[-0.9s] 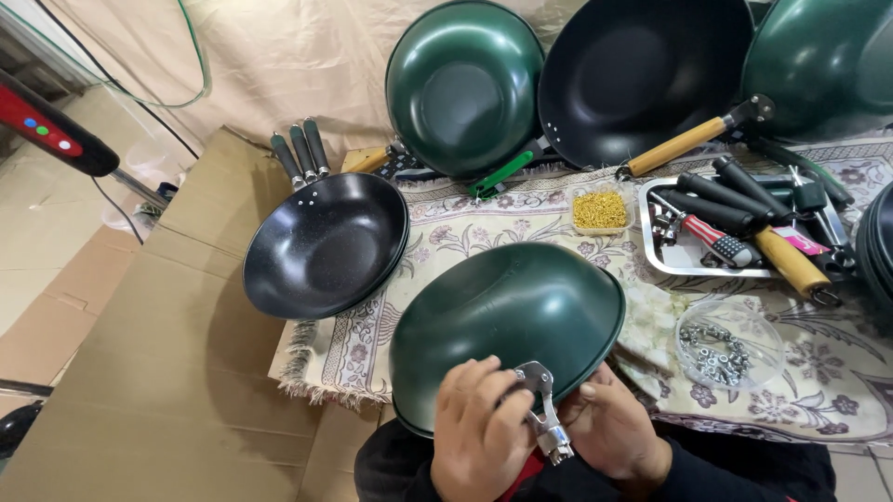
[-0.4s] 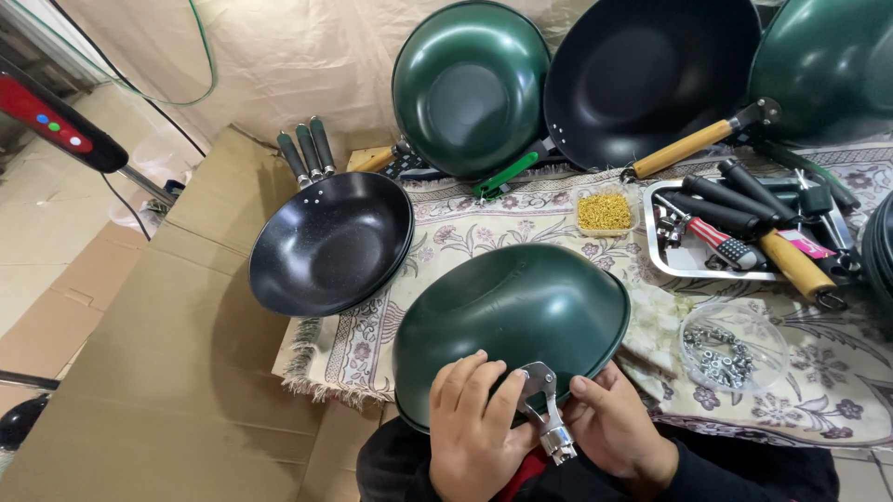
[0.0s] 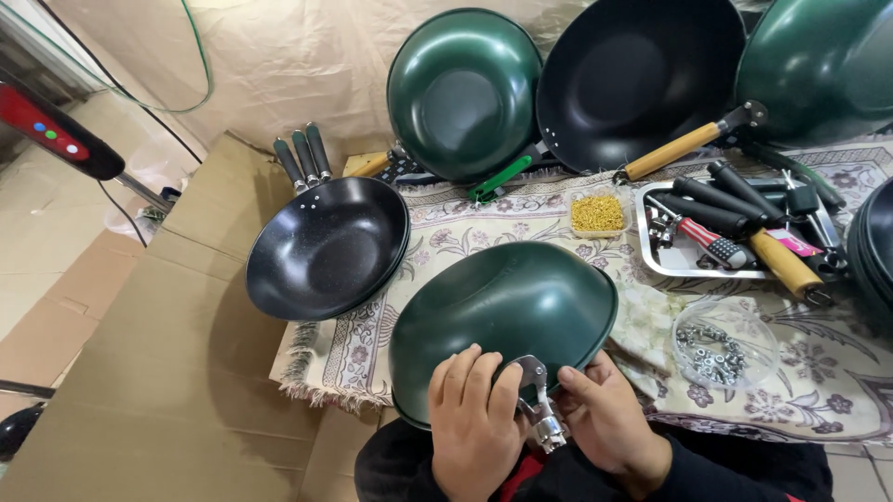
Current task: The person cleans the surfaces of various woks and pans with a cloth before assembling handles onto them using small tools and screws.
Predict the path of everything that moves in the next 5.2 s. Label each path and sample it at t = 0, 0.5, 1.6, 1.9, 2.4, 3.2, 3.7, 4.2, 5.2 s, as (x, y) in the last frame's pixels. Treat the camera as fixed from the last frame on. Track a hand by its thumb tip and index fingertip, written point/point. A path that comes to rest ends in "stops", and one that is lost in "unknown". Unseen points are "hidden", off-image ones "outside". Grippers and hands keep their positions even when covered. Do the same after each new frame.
green wok without a handle: (502, 325) (490, 322) (513, 318) (513, 311) (509, 310) (500, 303) (489, 305) (466, 314) (460, 319)
metal handle bracket: (539, 402) (495, 392) (523, 384) (518, 378) (516, 372) (527, 363) (530, 364) (533, 370) (532, 373)
left hand: (517, 384)/(515, 367) (477, 388)/(489, 369) (510, 401)/(515, 359) (503, 383)/(508, 352) (506, 369)/(508, 346) (512, 351)/(520, 341) (514, 346)/(520, 341) (526, 346)/(517, 353) (526, 348)/(515, 360)
right hand: (562, 370)/(557, 340) (562, 375)/(531, 326) (615, 386)/(561, 334) (674, 356)/(663, 343) (708, 350)/(708, 359) (718, 357)/(717, 362) (685, 332)/(688, 327) (557, 343)/(556, 335) (542, 356)/(542, 345)

